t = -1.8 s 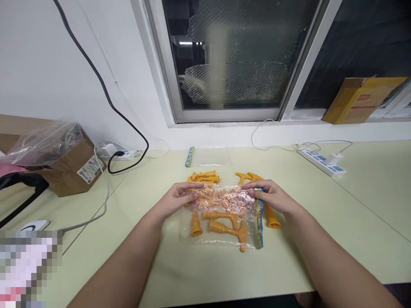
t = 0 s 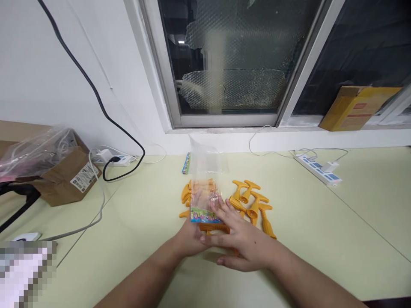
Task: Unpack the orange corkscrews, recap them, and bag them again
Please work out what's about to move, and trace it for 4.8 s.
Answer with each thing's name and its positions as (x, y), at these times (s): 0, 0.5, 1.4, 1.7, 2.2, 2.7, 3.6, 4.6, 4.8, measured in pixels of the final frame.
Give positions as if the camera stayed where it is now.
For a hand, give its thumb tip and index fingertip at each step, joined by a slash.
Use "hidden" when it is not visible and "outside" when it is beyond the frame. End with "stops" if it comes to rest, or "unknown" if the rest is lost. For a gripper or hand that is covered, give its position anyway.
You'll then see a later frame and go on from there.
clear plastic bag with colorful header: (207, 184) (213, 187) (205, 161) stops
left hand: (224, 240)/(223, 204) (198, 196)/(191, 183) (191, 163)/(184, 158) (186, 163)/(182, 161) (176, 183)/(173, 176) (159, 222)/(159, 208) unknown
right hand: (219, 262)/(201, 239) (251, 194)/(252, 181) (263, 188)/(265, 186) (263, 187)/(264, 186) (270, 185)/(270, 184) (282, 206)/(280, 205) outside outside/(290, 306) outside/(285, 301)

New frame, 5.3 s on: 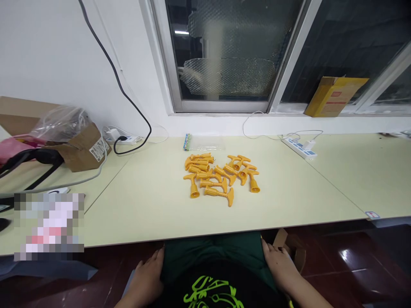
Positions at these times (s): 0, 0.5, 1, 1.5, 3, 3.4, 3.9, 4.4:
left hand: (151, 281)/(166, 248) (151, 279)/(167, 248) (148, 278)/(160, 250) (148, 280)/(160, 251) (147, 280)/(159, 252) (147, 281)/(159, 253) (150, 288)/(162, 259) (183, 176)/(174, 184)
right hand: (279, 271)/(259, 241) (273, 268)/(258, 238) (275, 261)/(262, 239) (274, 263)/(262, 238) (273, 262)/(262, 238) (274, 262)/(263, 238) (270, 268)/(260, 243) (251, 183)/(264, 187)

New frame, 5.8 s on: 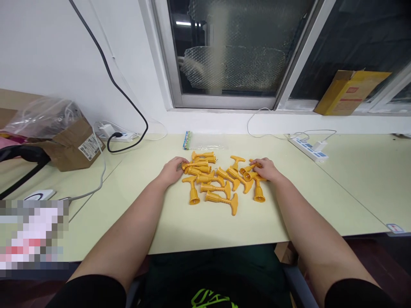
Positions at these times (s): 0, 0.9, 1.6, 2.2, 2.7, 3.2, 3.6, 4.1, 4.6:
orange T-handle corkscrew: (253, 164) (251, 155) (229, 167) (229, 168) (227, 167) (228, 165) (229, 168) (243, 174) (247, 180)
orange corkscrew cap: (244, 170) (237, 157) (214, 171) (211, 171) (210, 169) (209, 170) (210, 170) (207, 166) (204, 163)
left hand: (183, 169)/(188, 164) (182, 164)/(189, 154) (214, 177)/(217, 168) (211, 176)/(210, 168) (210, 175)/(208, 167) (209, 173)/(208, 168) (210, 174)/(209, 167) (207, 171)/(206, 165) (203, 167)/(201, 161)
right hand: (256, 168)/(250, 164) (251, 155)/(251, 153) (232, 169)/(233, 166) (233, 170)/(229, 167) (237, 170)/(235, 175) (240, 169)/(236, 168) (234, 171)/(234, 155) (249, 160)/(249, 161) (249, 173)/(242, 171)

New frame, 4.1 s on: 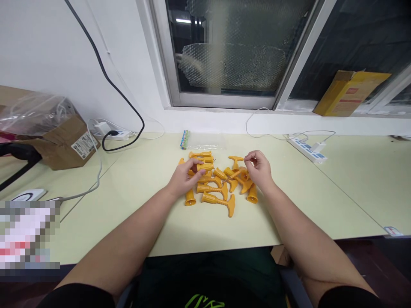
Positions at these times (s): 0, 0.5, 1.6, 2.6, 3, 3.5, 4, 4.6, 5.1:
orange T-handle corkscrew: (241, 175) (244, 181) (249, 168) (251, 154) (226, 186) (211, 182) (169, 157) (141, 163) (139, 166)
orange corkscrew cap: (204, 167) (200, 163) (196, 161) (193, 159) (217, 178) (223, 177) (259, 157) (289, 163) (285, 167)
left hand: (204, 171)/(203, 165) (200, 167)/(198, 161) (196, 165)/(193, 159) (198, 165)/(195, 154) (217, 183)/(220, 178) (221, 182)/(220, 174) (176, 156)/(165, 149) (145, 164)/(132, 155) (187, 166)/(191, 161)
right hand: (246, 161)/(246, 162) (247, 174)/(240, 172) (245, 162)/(248, 161) (252, 154)/(256, 150) (227, 173)/(225, 173) (222, 183)/(222, 175) (259, 155)/(265, 152) (283, 166)/(286, 163) (247, 164)/(245, 162)

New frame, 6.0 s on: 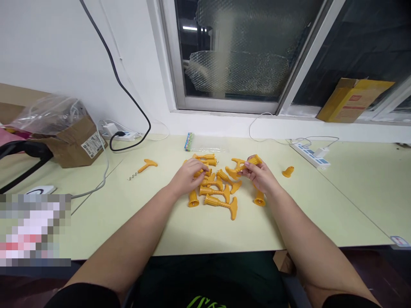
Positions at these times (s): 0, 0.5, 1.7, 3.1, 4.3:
orange T-handle corkscrew: (249, 163) (234, 168) (209, 175) (170, 164) (156, 170)
orange corkscrew cap: (233, 172) (218, 171) (225, 175) (252, 168) (271, 172)
left hand: (203, 173)/(208, 173) (208, 178)/(221, 171) (203, 171)/(211, 162) (175, 158)/(166, 162) (157, 174)/(151, 167)
right hand: (245, 162)/(249, 163) (241, 164)/(241, 168) (234, 173)/(234, 172) (250, 161)/(255, 164) (273, 171)/(275, 167)

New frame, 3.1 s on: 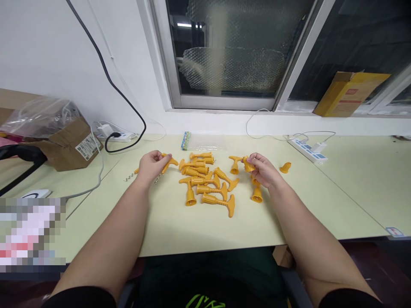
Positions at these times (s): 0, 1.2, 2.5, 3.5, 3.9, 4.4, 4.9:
orange T-handle corkscrew: (166, 164) (153, 170) (149, 166) stops
orange corkscrew cap: (249, 165) (269, 169) (279, 165) stops
orange corkscrew with cap: (254, 178) (254, 178) (254, 178) (254, 178) (254, 178) (255, 173) (258, 164)
left hand: (171, 157)/(162, 162) (154, 174)/(148, 167) (154, 171)/(148, 164) (152, 168)/(150, 162) (150, 168)/(147, 161) (157, 169)/(150, 162) unknown
right hand: (246, 159)/(252, 161) (270, 167)/(273, 164) (252, 167)/(253, 166) (249, 171)/(250, 168) (249, 171)/(250, 168) (251, 170)/(252, 166) (255, 160)/(256, 156)

